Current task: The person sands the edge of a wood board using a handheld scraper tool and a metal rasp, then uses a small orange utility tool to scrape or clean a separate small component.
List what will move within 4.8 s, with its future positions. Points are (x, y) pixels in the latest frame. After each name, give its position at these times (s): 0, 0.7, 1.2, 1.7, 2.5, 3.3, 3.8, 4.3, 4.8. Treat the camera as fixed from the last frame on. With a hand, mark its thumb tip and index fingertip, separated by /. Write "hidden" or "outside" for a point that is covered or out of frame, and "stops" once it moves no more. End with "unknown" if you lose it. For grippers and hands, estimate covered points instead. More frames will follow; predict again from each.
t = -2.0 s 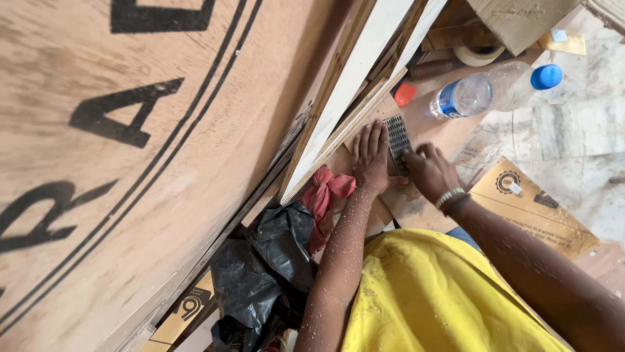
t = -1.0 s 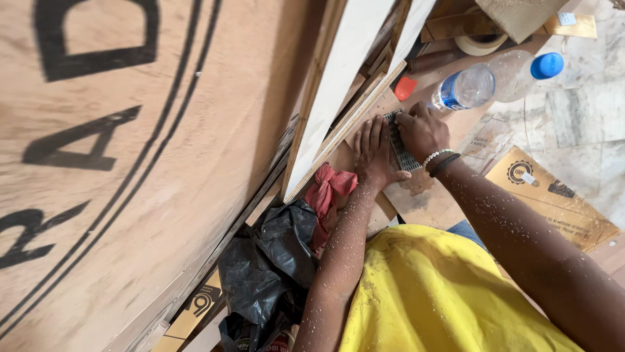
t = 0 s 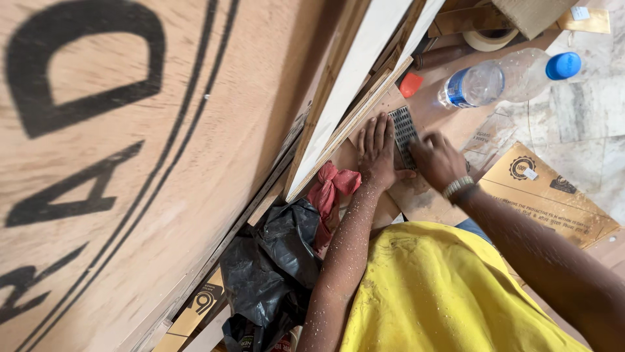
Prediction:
orange scraper blade: hidden hidden (442, 178) (456, 199) (556, 193) (550, 182) (523, 188) (456, 127) (437, 159)
left hand: (419, 176)/(387, 117) (419, 177)/(387, 118) (415, 171)/(389, 109) (390, 152)/(368, 89) (387, 160)/(365, 99) (399, 173)/(371, 114) (402, 169)/(390, 105) (502, 224)/(489, 194) (430, 198)/(419, 186)
right hand: (416, 154)/(412, 144) (404, 115)/(400, 111) (446, 161)/(428, 161) (471, 187)/(441, 182) (581, 181)/(549, 173) (567, 167)/(543, 166) (535, 174)/(512, 171) (467, 116)/(451, 116) (447, 154)/(431, 151)

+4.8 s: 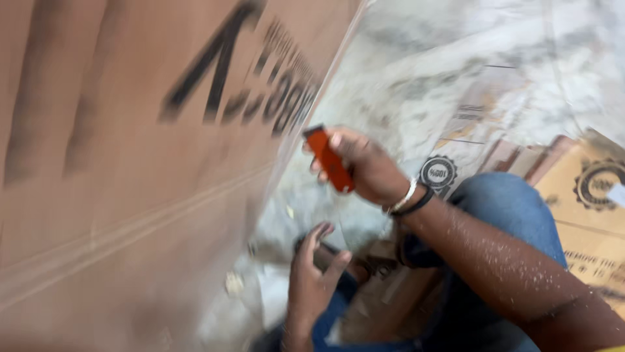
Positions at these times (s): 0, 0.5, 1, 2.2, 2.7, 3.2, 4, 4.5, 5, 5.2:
orange scraper blade: (329, 159) (333, 321) (307, 315) (304, 307) (303, 306) (301, 312) (307, 297) (309, 275) (307, 296) (300, 319)
left hand: (347, 255)/(326, 228) outside/(304, 324) (277, 333)/(275, 305) (280, 324)/(281, 295) (282, 326)/(274, 305) (278, 328)/(277, 312) (284, 309)/(280, 296) (257, 318)/(258, 283) outside/(221, 287) outside/(221, 286)
right hand: (341, 140)/(316, 144) (336, 307)/(311, 301) (299, 277)/(296, 283) (307, 273)/(303, 287) (313, 272)/(307, 280) (306, 286)/(306, 294) (307, 272)/(298, 277) (306, 264)/(294, 266) (312, 313)/(295, 287) (305, 334)/(285, 311)

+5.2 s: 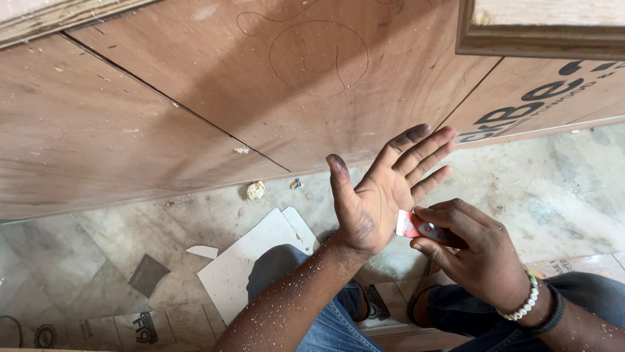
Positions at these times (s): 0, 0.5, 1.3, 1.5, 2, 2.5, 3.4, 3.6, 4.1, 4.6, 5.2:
orange scraper blade: (428, 229) (417, 247) (418, 242) (419, 241) (421, 252) (420, 258) (441, 215) (444, 218) (449, 201) stops
left hand: (322, 156)/(427, 128) (311, 149)/(412, 125) (315, 150)/(418, 131) (309, 150)/(414, 136) (326, 153)/(438, 147) (313, 151)/(423, 141) (459, 206)/(448, 172) (445, 190)/(439, 173) (431, 179)/(432, 176) (439, 189)/(436, 180) (442, 195)/(437, 184)
right hand: (415, 246)/(417, 211) (408, 264)/(406, 230) (405, 262)/(404, 229) (426, 248)/(410, 242) (423, 233)/(416, 260) (419, 242)/(417, 267) (444, 219)/(430, 212) (442, 218)/(429, 218) (452, 203)/(436, 191) (445, 204)/(434, 196) (447, 209)/(437, 196)

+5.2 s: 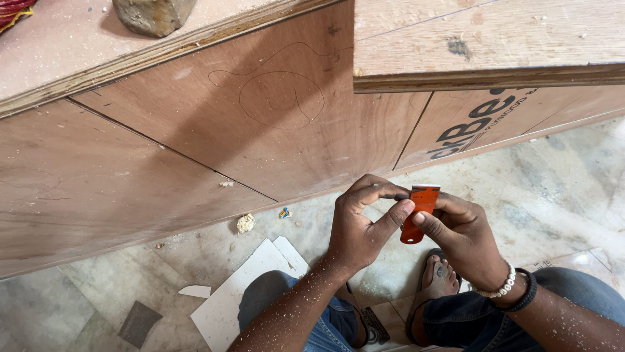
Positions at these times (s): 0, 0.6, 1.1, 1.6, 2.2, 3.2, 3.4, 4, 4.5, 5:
left hand: (410, 206)/(405, 196) (409, 204)/(406, 195) (408, 202)/(406, 195) (410, 208)/(412, 201) (407, 203)/(407, 194) (423, 214)/(432, 194) (408, 204)/(430, 205) (413, 208)/(436, 217) (426, 218)/(437, 232) (412, 209)/(435, 211)
right hand: (420, 219)/(410, 208) (422, 216)/(410, 215) (423, 220)/(407, 217) (419, 223)/(410, 217) (422, 221)/(408, 215) (428, 210)/(430, 208) (432, 206)/(439, 206) (439, 211)/(438, 182) (450, 199)/(440, 211) (440, 210)/(430, 182)

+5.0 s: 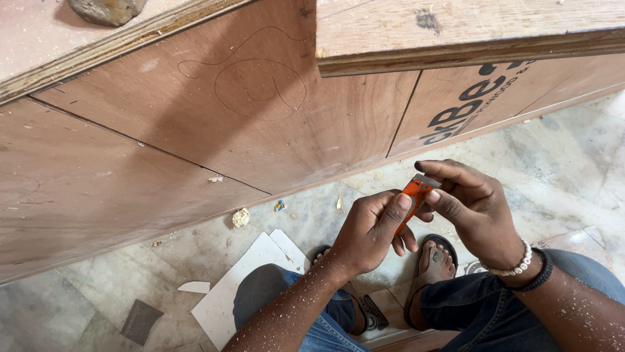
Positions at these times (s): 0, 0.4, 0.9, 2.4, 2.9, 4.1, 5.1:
orange scraper blade: (410, 203) (411, 203) (394, 198) (403, 203) (398, 203) (414, 212) (422, 219)
left hand: (403, 197)/(428, 198) (405, 198)/(425, 208) (384, 188)/(407, 210) (400, 196)/(393, 215) (397, 194)/(386, 218) (418, 212)/(433, 219) (431, 225)/(442, 227)
right hand: (432, 197)/(421, 169) (432, 196)/(421, 174) (439, 190)/(432, 170) (420, 212)/(422, 210) (416, 215)/(414, 211) (437, 199)/(441, 153) (450, 199)/(431, 181)

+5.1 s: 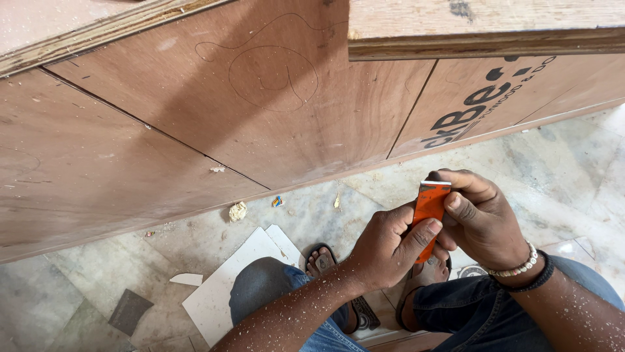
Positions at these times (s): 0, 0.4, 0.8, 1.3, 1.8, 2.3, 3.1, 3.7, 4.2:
orange scraper blade: (427, 217) (428, 218) (432, 214) (427, 213) (417, 209) (430, 181) (530, 156) (521, 154) (512, 151)
left hand: (437, 222)/(446, 225) (436, 224)/(446, 223) (438, 229)/(433, 225) (434, 225)/(428, 229) (427, 212)/(433, 218) (422, 207)/(422, 202) (401, 191)/(399, 185) (393, 188)/(391, 180) outside
right hand: (455, 199)/(437, 180) (455, 200)/(438, 177) (454, 199)/(438, 198) (455, 185)/(434, 197) (426, 202)/(401, 193) (441, 176)/(424, 170) (573, 131)/(502, 144) (557, 131)/(494, 127) (531, 133)/(482, 129)

